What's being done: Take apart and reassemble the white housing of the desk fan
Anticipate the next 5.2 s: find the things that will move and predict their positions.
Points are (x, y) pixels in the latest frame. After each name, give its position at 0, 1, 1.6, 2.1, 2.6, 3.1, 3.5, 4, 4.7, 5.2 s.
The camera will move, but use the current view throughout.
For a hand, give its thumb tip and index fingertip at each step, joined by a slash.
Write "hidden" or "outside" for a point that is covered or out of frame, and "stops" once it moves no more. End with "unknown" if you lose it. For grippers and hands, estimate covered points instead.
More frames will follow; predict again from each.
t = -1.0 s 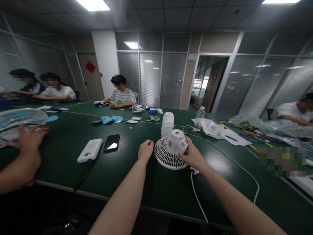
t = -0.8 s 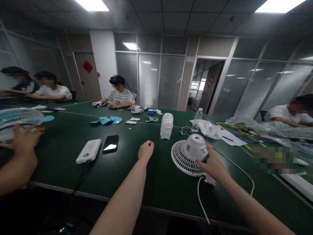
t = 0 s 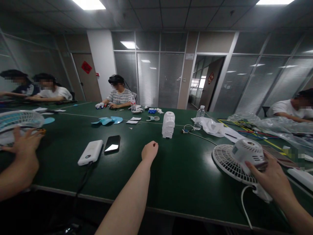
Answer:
white desk fan grille with motor and cord: (238, 164) (241, 160) (241, 160) (226, 162) (212, 164) (171, 157) (171, 152) (172, 152) (172, 152) (174, 151)
white vented motor cover: (248, 154) (208, 134) (209, 135) stops
white vented motor cover: (169, 119) (169, 119) (169, 119) (169, 119) (169, 119) (169, 119) (169, 119) (169, 119) (181, 117) (186, 132)
left hand: (157, 144)/(158, 147) (158, 143)/(158, 146) (157, 143)/(158, 146) (158, 143)/(159, 146) (159, 143)/(159, 146) (154, 140)/(156, 141) (157, 139)/(156, 138) (159, 140)/(159, 136) (159, 140)/(159, 136) (162, 139)/(162, 134)
right hand: (248, 160)/(263, 150) (207, 136)/(215, 133) (210, 140)/(215, 136) unknown

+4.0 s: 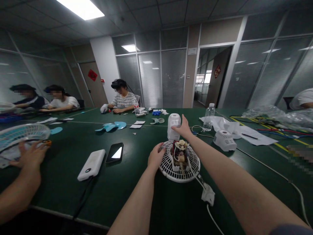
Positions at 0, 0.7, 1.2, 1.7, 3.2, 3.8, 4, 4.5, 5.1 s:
white desk fan grille with motor and cord: (179, 161) (180, 161) (183, 162) (187, 167) stops
white vented motor cover: (175, 122) (187, 120) (197, 139) (187, 141) (185, 146) stops
left hand: (165, 148)/(164, 143) (164, 148)/(164, 143) (167, 147)/(166, 142) (177, 150)/(176, 138) (177, 150)/(174, 140) (183, 157)/(172, 138) stops
right hand: (173, 126)/(183, 114) (188, 123)/(196, 116) (202, 142)/(203, 135) (197, 149)/(198, 135) (195, 156)/(195, 141) (197, 160)/(204, 165) (201, 184)/(212, 183) (193, 189)/(200, 195) (185, 192)/(185, 194)

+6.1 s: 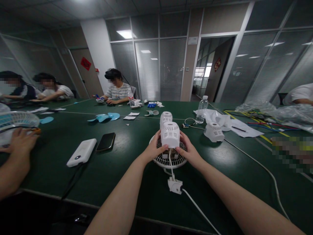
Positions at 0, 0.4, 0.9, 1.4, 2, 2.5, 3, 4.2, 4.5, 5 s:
left hand: (168, 145)/(163, 129) (168, 146)/(162, 129) (167, 146)/(162, 129) (168, 147)/(162, 128) (170, 152)/(163, 129) (169, 153)/(163, 129) (168, 154)/(163, 130) (167, 157)/(163, 130) (166, 154)/(163, 130) (165, 153)/(163, 130)

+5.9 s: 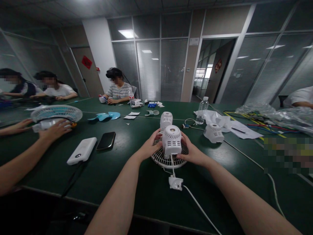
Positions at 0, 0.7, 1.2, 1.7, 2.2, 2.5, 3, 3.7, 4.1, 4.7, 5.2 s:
left hand: (163, 142)/(161, 129) (159, 144)/(162, 139) (164, 147)/(165, 135) stops
right hand: (178, 156)/(180, 131) (177, 152)/(180, 131) (177, 152)/(180, 131) (175, 152)/(181, 132) (179, 149)/(182, 134) (180, 150)/(181, 134) (180, 151)/(181, 133) stops

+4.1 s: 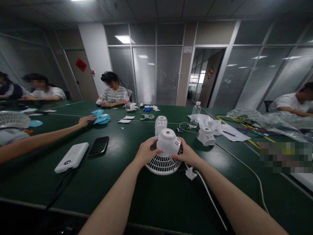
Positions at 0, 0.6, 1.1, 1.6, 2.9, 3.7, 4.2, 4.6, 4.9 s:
white desk fan grille with motor and cord: (163, 159) (164, 159) (164, 160) (164, 159) (165, 153) stops
right hand: (173, 156)/(174, 138) (173, 156)/(175, 138) (173, 156)/(175, 138) (174, 155)/(175, 138) (179, 149)/(173, 147) (178, 150)/(174, 148) (177, 150)/(173, 148) (177, 150)/(174, 147) (172, 154)/(175, 133)

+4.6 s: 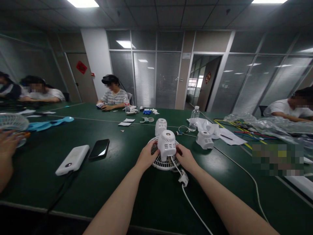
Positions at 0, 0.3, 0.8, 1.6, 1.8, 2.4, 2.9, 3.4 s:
left hand: (158, 150)/(158, 141) (158, 148)/(159, 140) (163, 154)/(160, 139) (162, 156)/(159, 140) (162, 156)/(158, 140) (154, 143)/(154, 138) (155, 148)/(155, 142) (154, 147)/(155, 141)
right hand: (177, 153)/(174, 149) (172, 156)/(175, 136) (172, 152)/(174, 138) (170, 155)/(172, 137) (170, 155)/(172, 137) (177, 152)/(174, 142) (174, 158)/(172, 147) (179, 151)/(174, 147)

